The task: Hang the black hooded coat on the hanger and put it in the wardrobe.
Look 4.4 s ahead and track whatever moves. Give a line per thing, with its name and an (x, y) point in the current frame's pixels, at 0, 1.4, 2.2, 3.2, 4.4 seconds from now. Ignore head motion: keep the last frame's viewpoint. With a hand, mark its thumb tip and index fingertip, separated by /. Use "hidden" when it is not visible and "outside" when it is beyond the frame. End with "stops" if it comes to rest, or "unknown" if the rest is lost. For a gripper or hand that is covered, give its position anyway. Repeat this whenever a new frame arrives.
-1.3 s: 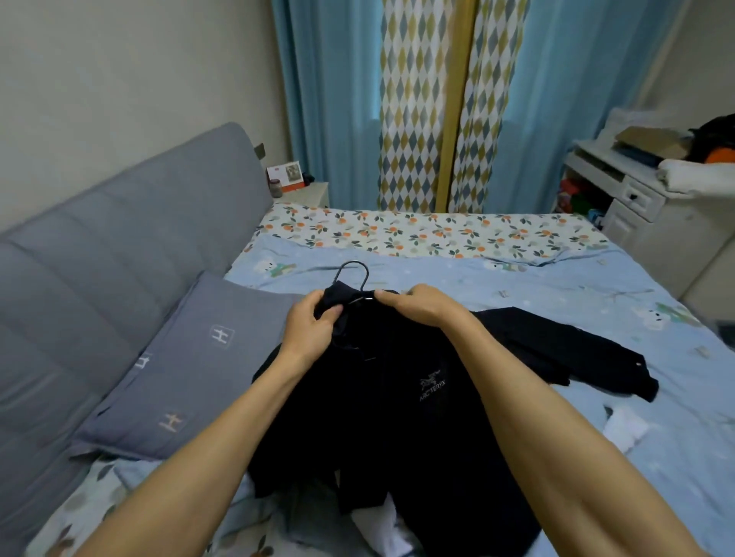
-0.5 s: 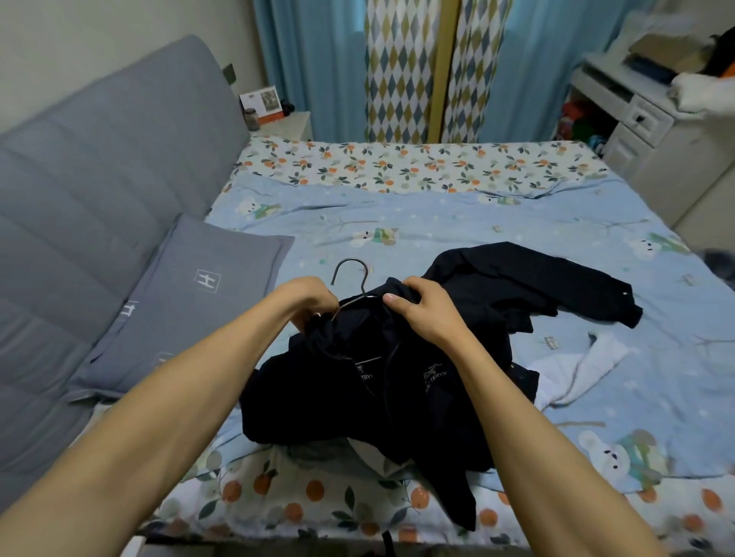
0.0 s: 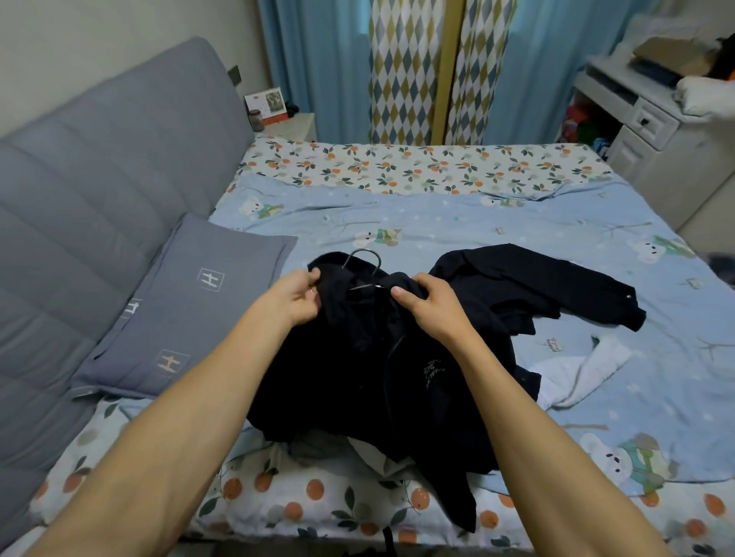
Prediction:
black hooded coat: (367, 368) (378, 367) (350, 226) (366, 277) (351, 252)
metal wire hanger: (372, 283) (357, 257) (316, 11) (341, 96) (353, 99)
left hand: (320, 275)/(330, 273) (343, 261)/(345, 275) (292, 14)/(307, 30) (352, 98)/(346, 100) (286, 46)/(283, 47)
right hand: (393, 288)/(407, 301) (395, 250)/(399, 268) (418, 45)/(413, 71) (379, 119)/(383, 118) (383, 133)/(376, 138)

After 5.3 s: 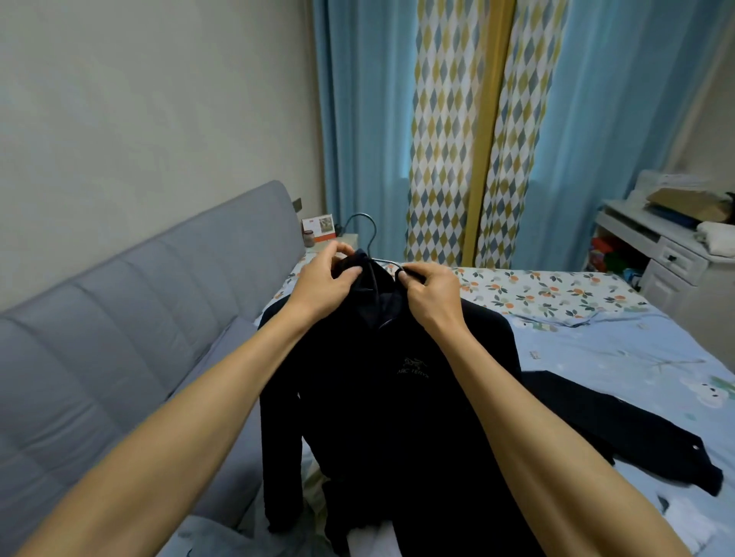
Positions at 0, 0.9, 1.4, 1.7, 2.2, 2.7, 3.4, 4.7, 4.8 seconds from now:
black hooded coat: (385, 396) (261, 520) outside outside outside outside hidden hidden hidden
metal wire hanger: (372, 258) (160, 340) outside hidden hidden hidden hidden hidden hidden
left hand: (357, 267)/(357, 259) (109, 380)/(138, 351) unknown
right hand: (402, 272)/(397, 269) (205, 344)/(209, 366) outside outside unknown

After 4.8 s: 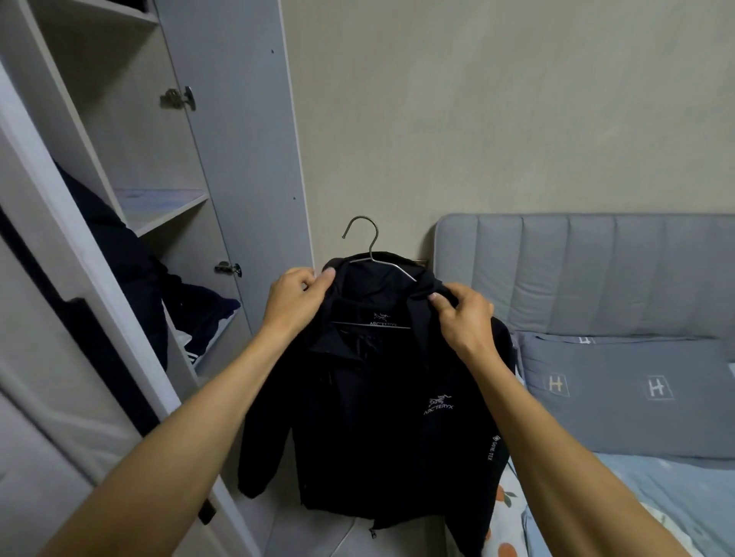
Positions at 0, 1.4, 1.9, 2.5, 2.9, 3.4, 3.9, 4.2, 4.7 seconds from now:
black hooded coat: (373, 402) (337, 398) (295, 340) (294, 314) (271, 314) (265, 342) (209, 308) (158, 271) (26, 218)
metal wire hanger: (371, 260) (281, 285) (230, 269) (208, 253) (178, 253) (134, 272) (57, 166) outside outside
left hand: (329, 270)/(319, 294) (261, 310)/(251, 327) (207, 300)/(207, 304) (195, 278)/(192, 288) (201, 266)/(209, 287) (144, 294)/(140, 294) (61, 197)/(57, 207) outside outside
right hand: (434, 290)/(429, 294) (331, 287)/(335, 293) (269, 277)/(283, 280) (237, 279)/(251, 278) (217, 284)/(223, 280) (205, 266)/(188, 270) (198, 201)/(182, 205) (146, 175)/(133, 178) outside

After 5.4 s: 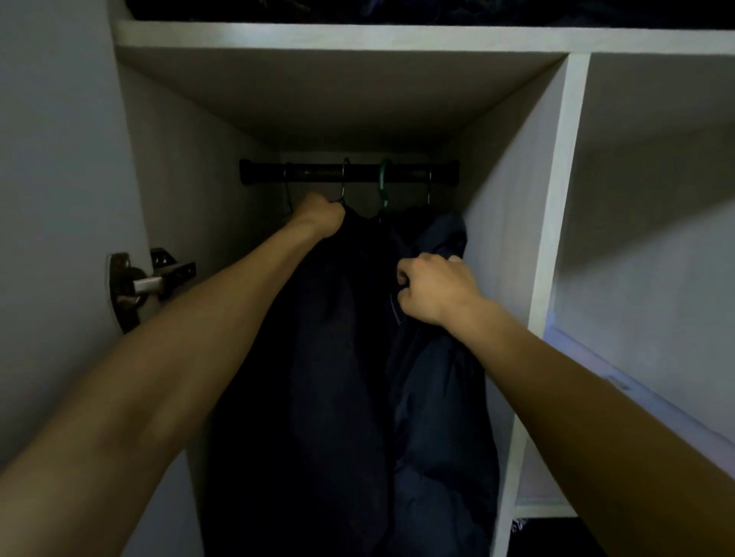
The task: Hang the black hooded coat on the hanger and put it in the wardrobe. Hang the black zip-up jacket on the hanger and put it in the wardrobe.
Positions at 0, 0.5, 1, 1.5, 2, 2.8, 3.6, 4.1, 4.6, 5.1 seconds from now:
black hooded coat: (310, 390) (318, 423) (297, 453) (320, 459) (314, 472) (306, 466) stops
metal wire hanger: (287, 198) (287, 198) (287, 198) (287, 198) (287, 198) (267, 268) (274, 222) outside outside hidden
left hand: (335, 207)/(336, 213) (362, 235)/(335, 223) (313, 289)/(307, 280) (353, 311)/(332, 270) (326, 375)/(309, 356) (311, 277)/(281, 283) (319, 223)/(330, 241) outside unknown
right hand: (403, 289)/(399, 278) (394, 375)/(394, 335) (381, 428)/(371, 402) (424, 462)/(394, 427) outside/(409, 534) (403, 376)/(390, 379) (408, 325)/(392, 331) outside unknown

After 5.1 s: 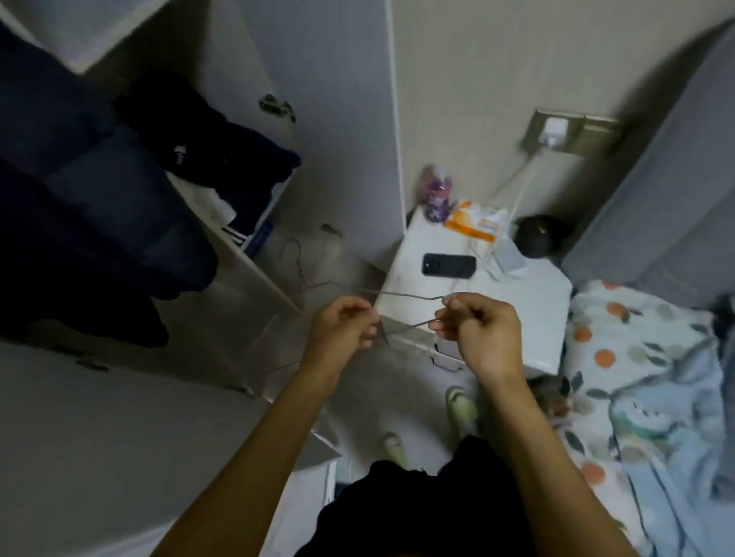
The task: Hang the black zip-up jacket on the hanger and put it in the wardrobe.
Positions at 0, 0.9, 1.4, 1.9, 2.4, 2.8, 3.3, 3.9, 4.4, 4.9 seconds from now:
metal wire hanger: (356, 308) outside (642, 447) (652, 433) stops
left hand: (371, 314)/(370, 311) outside outside outside outside outside outside outside outside outside
right hand: (457, 307)/(440, 308) outside outside outside outside outside outside outside outside outside

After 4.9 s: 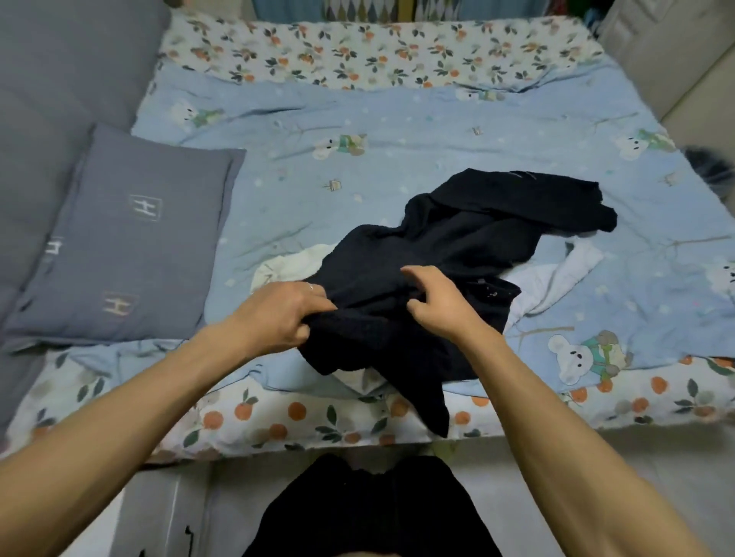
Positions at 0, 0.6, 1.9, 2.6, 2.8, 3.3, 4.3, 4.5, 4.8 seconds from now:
black zip-up jacket: (431, 253) (314, 294) (329, 261) (358, 250) (392, 249) (485, 270) outside outside (491, 160)
left hand: (295, 325)/(331, 317) (216, 350)/(226, 307) (292, 292)/(299, 283) (315, 324)/(323, 311) (337, 299)/(350, 285) (430, 263)/(438, 253) outside outside outside
right hand: (411, 301)/(403, 268) (289, 291)/(271, 291) (350, 298)/(342, 301) (363, 309)/(353, 304) (411, 319)/(388, 316) (535, 281)/(531, 284) outside outside (565, 61)/(559, 51)

